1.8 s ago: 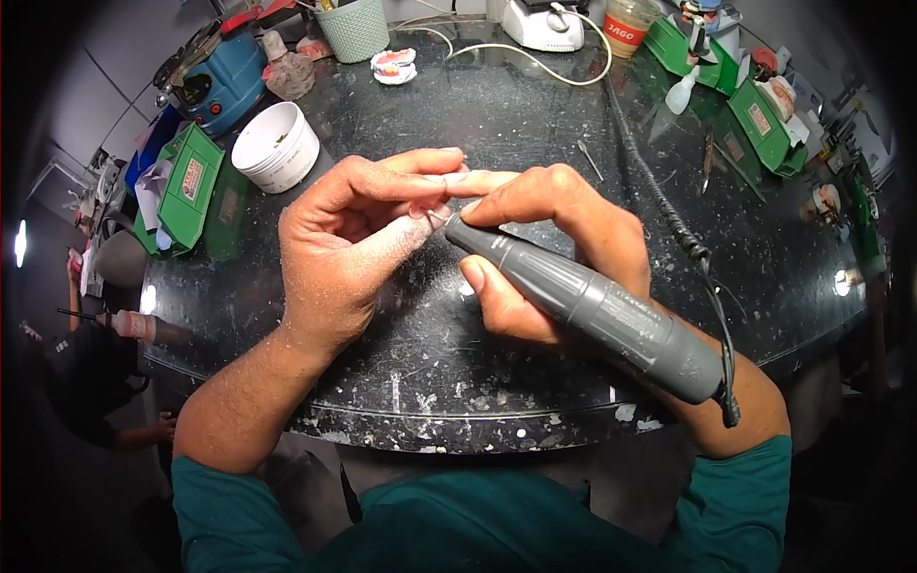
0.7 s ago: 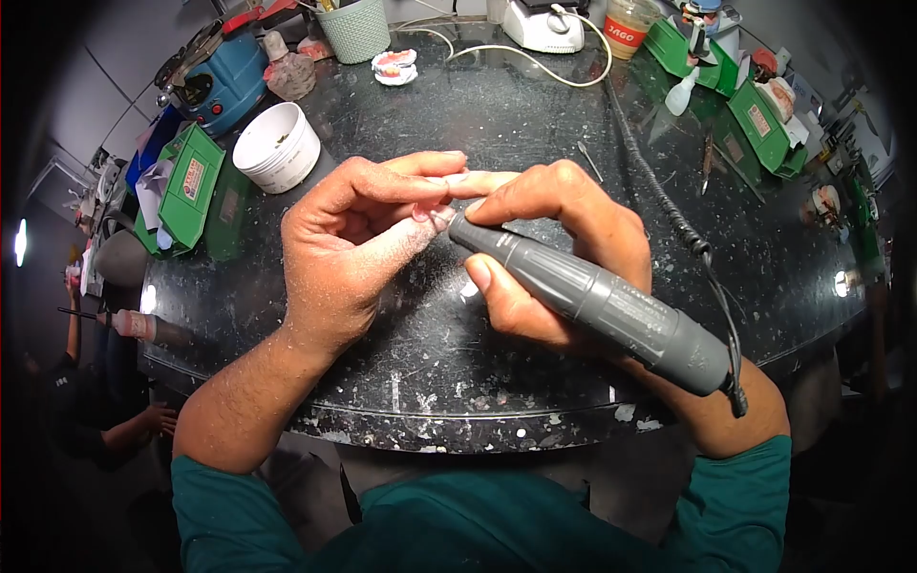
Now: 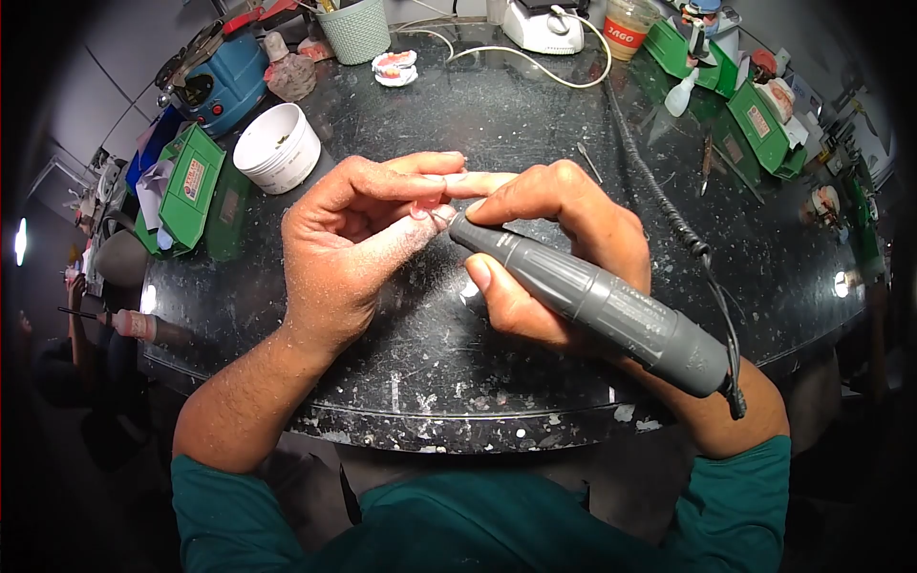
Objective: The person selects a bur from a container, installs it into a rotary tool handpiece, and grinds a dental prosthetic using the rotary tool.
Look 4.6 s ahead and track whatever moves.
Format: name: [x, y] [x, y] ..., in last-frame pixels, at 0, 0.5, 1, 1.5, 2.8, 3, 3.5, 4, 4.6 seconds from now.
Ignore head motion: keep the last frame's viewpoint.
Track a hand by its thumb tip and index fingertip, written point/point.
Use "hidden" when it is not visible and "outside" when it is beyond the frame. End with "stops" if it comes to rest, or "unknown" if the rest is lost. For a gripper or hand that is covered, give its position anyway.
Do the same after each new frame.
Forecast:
grey rotary tool handpiece: [592, 298] [591, 301] [587, 298] [601, 249] [596, 228] [600, 230] [616, 262] [612, 274] [616, 259]
small pink dental prosthetic: [426, 208] [425, 208] [429, 214] [445, 213] [441, 215] [441, 208] [427, 170] [439, 183] [435, 186]
left hand: [425, 222]/[428, 191] [426, 222]/[427, 191] [428, 222]/[437, 194] [438, 230]/[444, 188] [442, 233]/[451, 188] [444, 233]/[449, 183] [429, 202]/[431, 149] [438, 217]/[444, 169] [437, 213]/[447, 165]
right hand: [476, 271]/[485, 216] [475, 275]/[483, 218] [478, 266]/[487, 214] [502, 250]/[498, 197] [519, 234]/[510, 184] [521, 227]/[517, 182] [513, 239]/[517, 182] [500, 245]/[510, 191] [510, 241]/[513, 189]

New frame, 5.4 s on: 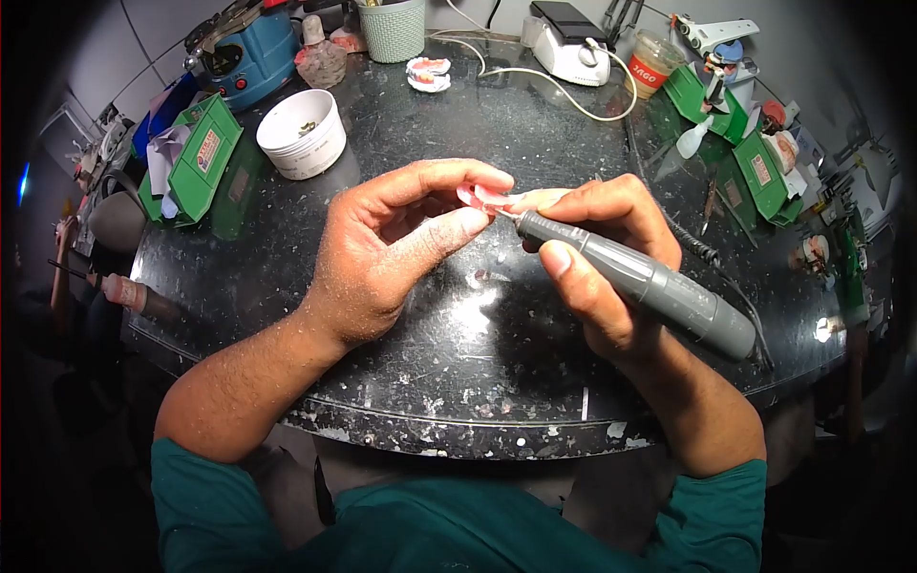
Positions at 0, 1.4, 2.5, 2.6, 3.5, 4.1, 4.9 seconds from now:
grey rotary tool handpiece: [640, 279] [648, 284] [641, 282] [643, 283] [623, 318] stops
left hand: [475, 223]/[495, 182] [477, 226]/[500, 185] [476, 221]/[493, 179] [473, 212]/[493, 177] [469, 198]/[496, 170] [473, 200]/[492, 173] [483, 222]/[495, 180]
right hand: [542, 255]/[553, 214] [553, 259]/[563, 222] [547, 254]/[557, 212] [547, 255]/[556, 211] [531, 266]/[556, 216] [525, 265]/[547, 217] [523, 275]/[549, 224]

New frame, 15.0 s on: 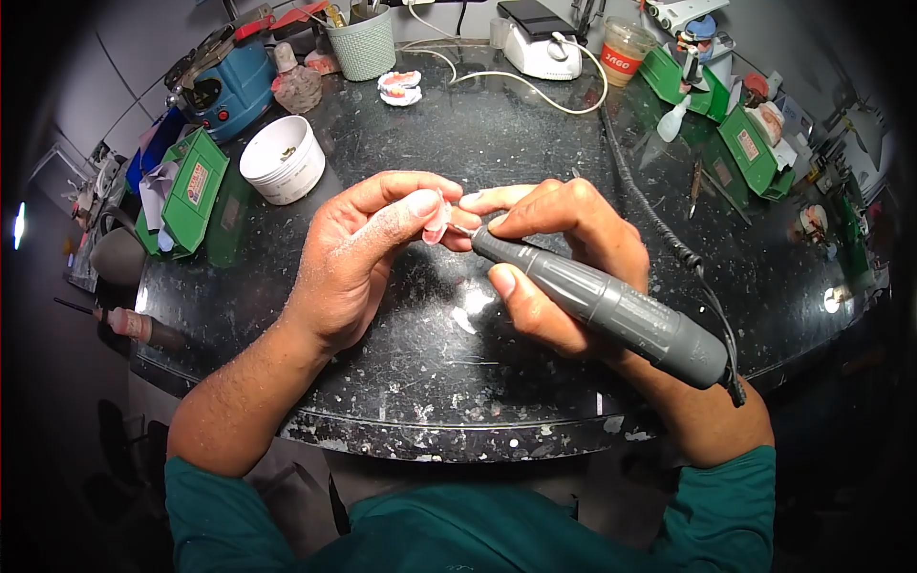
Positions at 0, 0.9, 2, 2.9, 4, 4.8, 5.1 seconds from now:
grey rotary tool handpiece: [602, 301] [602, 300] [594, 307] [602, 305] [584, 309] stops
right hand: [497, 273]/[504, 226] [495, 276]/[498, 229] [494, 269]/[498, 227] [496, 272]/[500, 228] [481, 292]/[483, 239] stops

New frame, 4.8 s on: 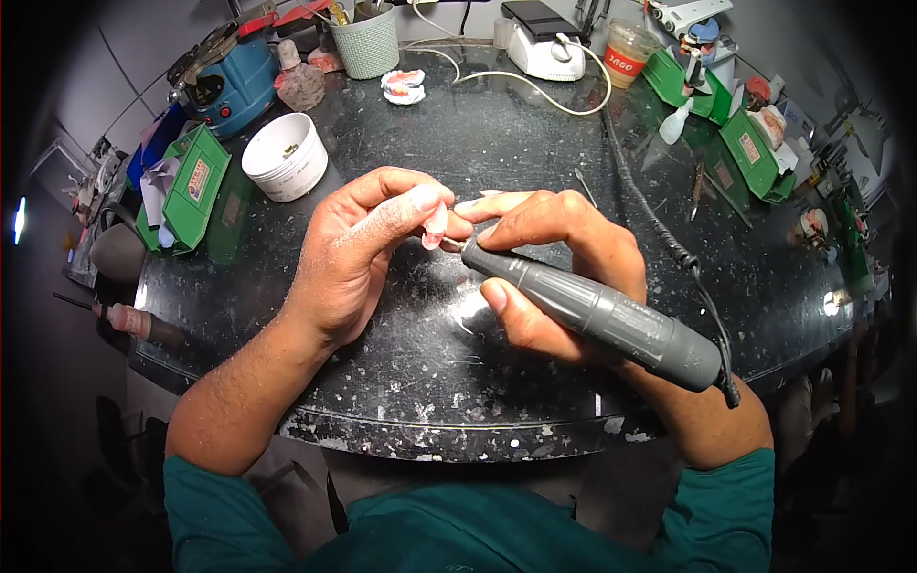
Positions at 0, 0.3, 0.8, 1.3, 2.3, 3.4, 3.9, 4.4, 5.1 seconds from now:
grey rotary tool handpiece: [593, 308] [593, 309] [594, 310] [594, 309] [595, 305] [580, 289] [585, 329] stops
small pink dental prosthetic: [434, 225] [434, 225] [439, 226] [437, 226] [435, 224] [461, 221] [442, 211] stops
right hand: [490, 290]/[491, 241] [488, 290]/[489, 241] [489, 291]/[489, 243] [491, 289]/[491, 241] [491, 286]/[491, 237] [489, 245]/[499, 197] [495, 280]/[502, 228] [486, 296]/[489, 256] [484, 294]/[485, 246]

